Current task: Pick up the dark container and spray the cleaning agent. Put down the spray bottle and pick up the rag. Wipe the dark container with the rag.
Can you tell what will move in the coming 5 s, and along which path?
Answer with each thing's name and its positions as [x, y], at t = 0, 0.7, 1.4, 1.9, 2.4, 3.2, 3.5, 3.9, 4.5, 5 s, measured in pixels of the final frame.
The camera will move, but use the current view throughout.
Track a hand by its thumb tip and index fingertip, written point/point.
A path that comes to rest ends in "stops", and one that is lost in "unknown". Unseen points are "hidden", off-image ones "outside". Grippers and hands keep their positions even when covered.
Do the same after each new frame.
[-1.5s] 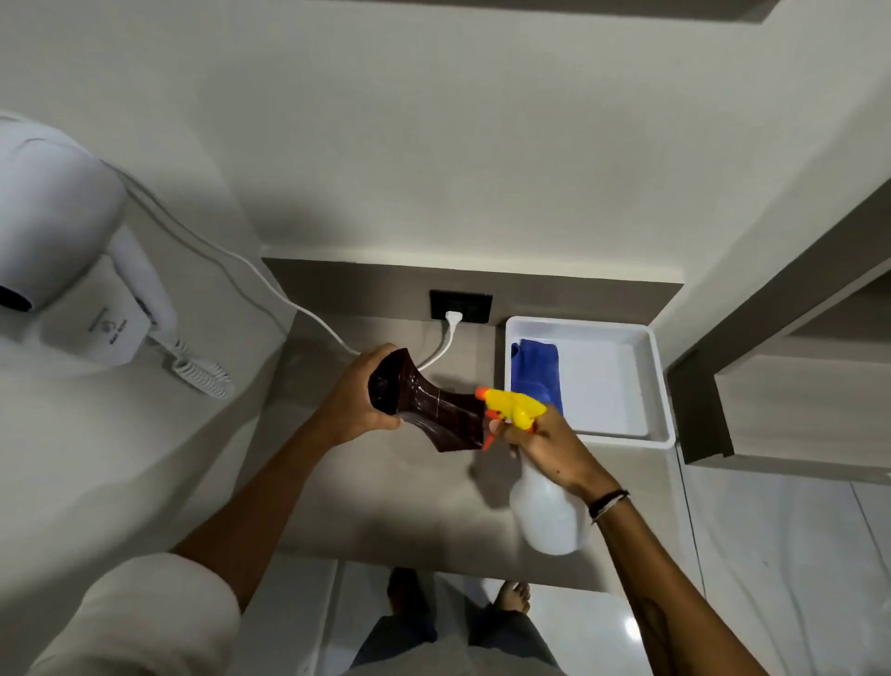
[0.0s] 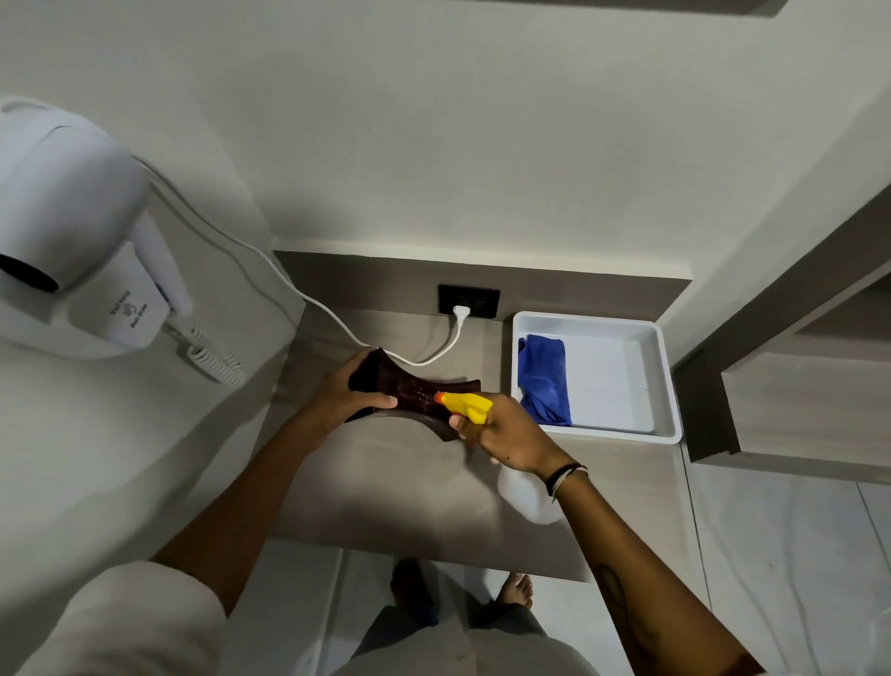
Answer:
dark red hourglass-shaped container: [415, 396] [417, 401] [421, 410] [408, 418] [427, 408] [438, 393] [439, 392] [440, 389] [416, 397] [396, 402]
white spray bottle with yellow trigger: [511, 466] [527, 467] [519, 449] [490, 445] [608, 400] [619, 374] stops
blue rag: [544, 379] [544, 379] [544, 379] [544, 379] [544, 379] [544, 379] [544, 379] [533, 364] [529, 392] [440, 427]
left hand: [398, 405]/[388, 352] [394, 410]/[380, 382] [395, 450]/[387, 377] [396, 388]/[368, 399] [423, 397]/[402, 385] [441, 428]/[430, 350] [446, 422]/[433, 343] [455, 420]/[432, 339] [403, 426]/[398, 357] [376, 439]/[383, 361]
right hand: [454, 413]/[446, 393] [471, 417]/[466, 396] [483, 428]/[488, 414] [450, 435]/[456, 427] [583, 374]/[584, 365] [605, 345]/[661, 316] [526, 385]/[539, 342] [523, 381]/[534, 343] [545, 402]/[552, 357] [450, 454]/[458, 400]

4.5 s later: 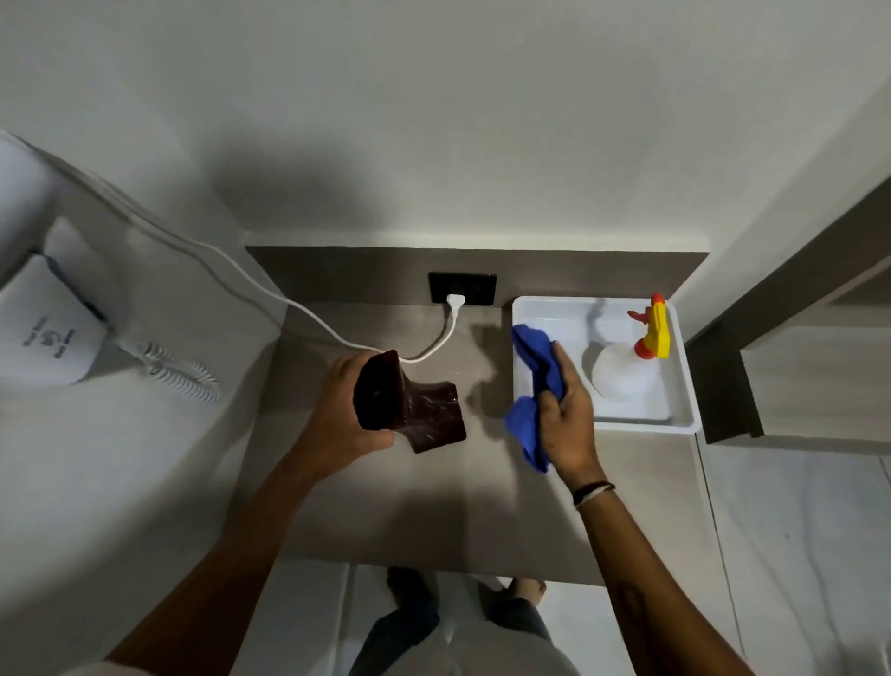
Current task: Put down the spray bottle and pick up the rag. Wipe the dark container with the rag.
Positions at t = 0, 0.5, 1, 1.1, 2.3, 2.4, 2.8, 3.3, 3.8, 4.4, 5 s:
dark red hourglass-shaped container: [408, 404] [385, 411] [397, 413] [401, 415] [384, 424] [385, 419] [402, 426] [416, 430] [401, 423] [414, 421] [391, 415]
blue rag: [532, 393] [438, 435] [391, 435] [380, 430] [435, 425] [427, 431] [393, 437] [372, 441] [471, 439] [464, 432] [430, 443]
left hand: [395, 437]/[385, 360] [366, 453]/[369, 366] [374, 449]/[375, 365] [368, 450]/[369, 369] [366, 462]/[357, 388] [377, 461]/[366, 384] [378, 457]/[369, 391] [379, 454]/[371, 394] [385, 412]/[338, 352] [373, 460]/[373, 370] [366, 456]/[352, 377]
right hand: [551, 399]/[556, 349] [449, 461]/[455, 401] [404, 468]/[401, 386] [400, 464]/[394, 388] [453, 469]/[446, 402] [439, 467]/[437, 395] [397, 468]/[407, 394] [397, 479]/[386, 404] [475, 434]/[464, 402] [474, 431]/[471, 397] [432, 472]/[435, 408]

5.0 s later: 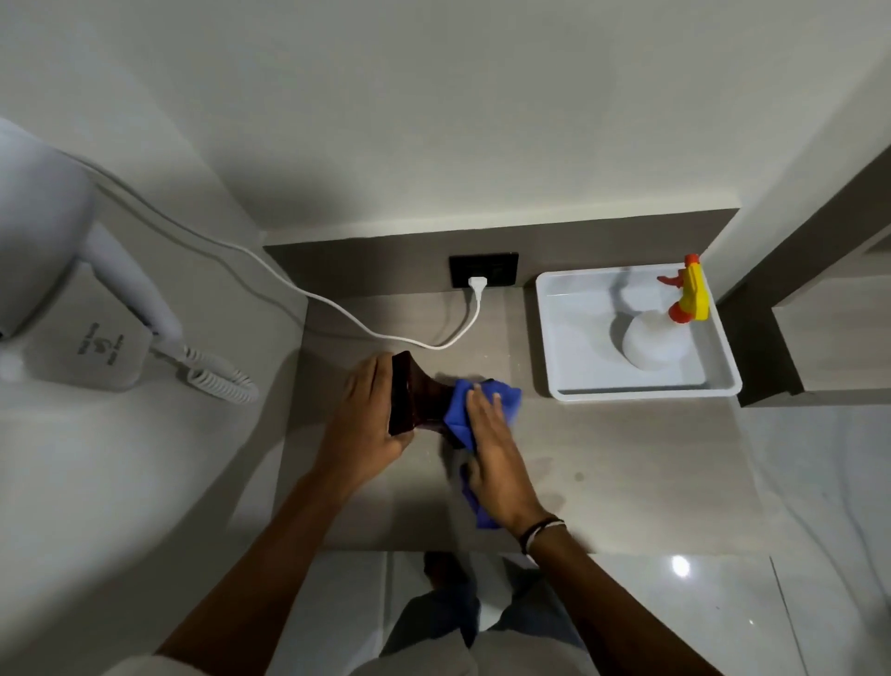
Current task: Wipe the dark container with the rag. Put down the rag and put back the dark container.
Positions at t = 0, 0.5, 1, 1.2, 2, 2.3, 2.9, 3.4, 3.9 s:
dark red hourglass-shaped container: [430, 401] [461, 407] [433, 409] [441, 424] [431, 409] [427, 411] [452, 407] [447, 397] [449, 389]
blue rag: [473, 425] [418, 424] [502, 438] [507, 424] [474, 417] [474, 410] [512, 421] [574, 363] [572, 320]
left hand: [409, 444]/[387, 367] [414, 425]/[394, 367] [418, 421]/[382, 372] [423, 420]/[375, 351] [420, 453]/[395, 373] [412, 457]/[383, 377] [430, 449]/[399, 366] [456, 441]/[429, 358] [487, 414]/[426, 350]
right hand: [476, 455]/[473, 391] [433, 441]/[427, 368] [510, 432]/[504, 388] [510, 421]/[498, 394] [471, 451]/[469, 382] [480, 455]/[470, 391] [526, 441]/[527, 386] [598, 380]/[595, 324] [555, 366]/[565, 313]

